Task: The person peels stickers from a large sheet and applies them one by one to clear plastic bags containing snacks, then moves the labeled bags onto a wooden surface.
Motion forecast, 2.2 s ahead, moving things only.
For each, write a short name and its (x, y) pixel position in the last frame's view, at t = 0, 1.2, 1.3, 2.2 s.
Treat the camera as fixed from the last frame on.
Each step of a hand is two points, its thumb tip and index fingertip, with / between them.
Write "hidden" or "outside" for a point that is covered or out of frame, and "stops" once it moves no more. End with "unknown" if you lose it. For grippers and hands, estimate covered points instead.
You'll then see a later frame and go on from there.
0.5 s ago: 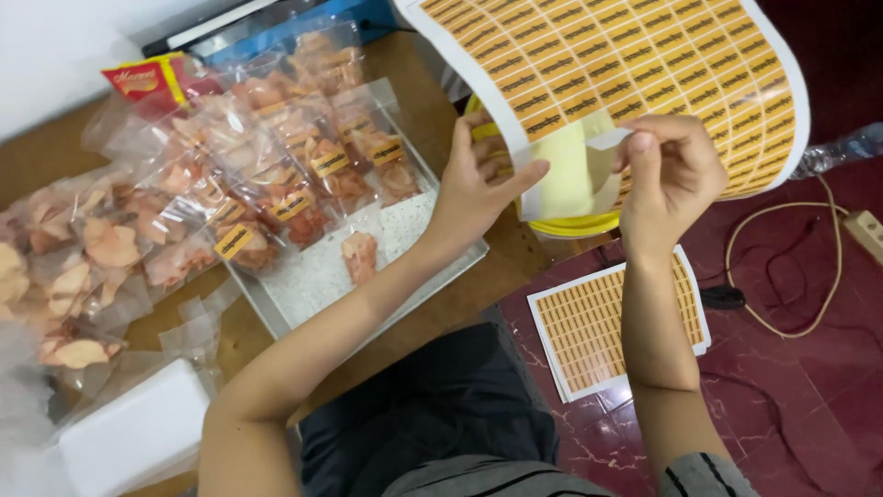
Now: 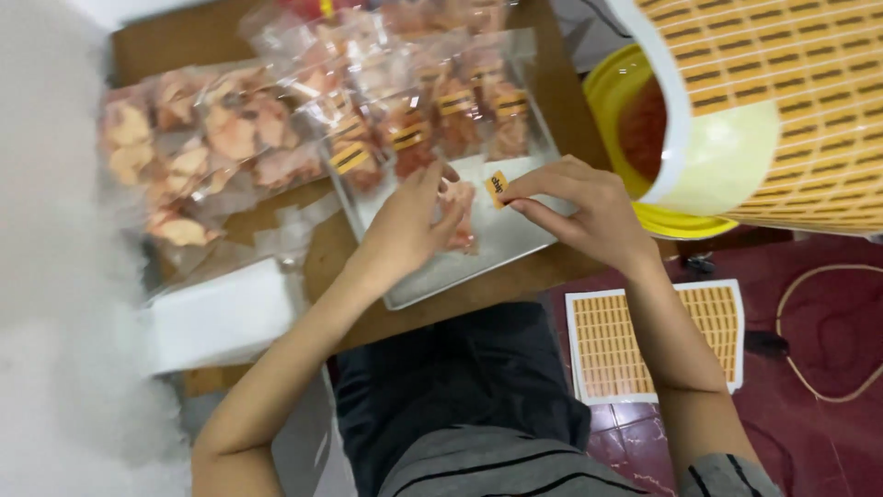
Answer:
small orange sticker: (497, 188) (361, 119) (350, 128) (367, 142)
clear plastic bag of snacks: (457, 217) (312, 125) (302, 125) (327, 140)
left hand: (462, 205)/(454, 180) (363, 149)/(280, 81) (355, 145)/(269, 74) (382, 161)/(347, 108)
right hand: (509, 202)/(503, 196) (358, 110)/(355, 93) (356, 121)/(351, 107) (372, 138)/(372, 121)

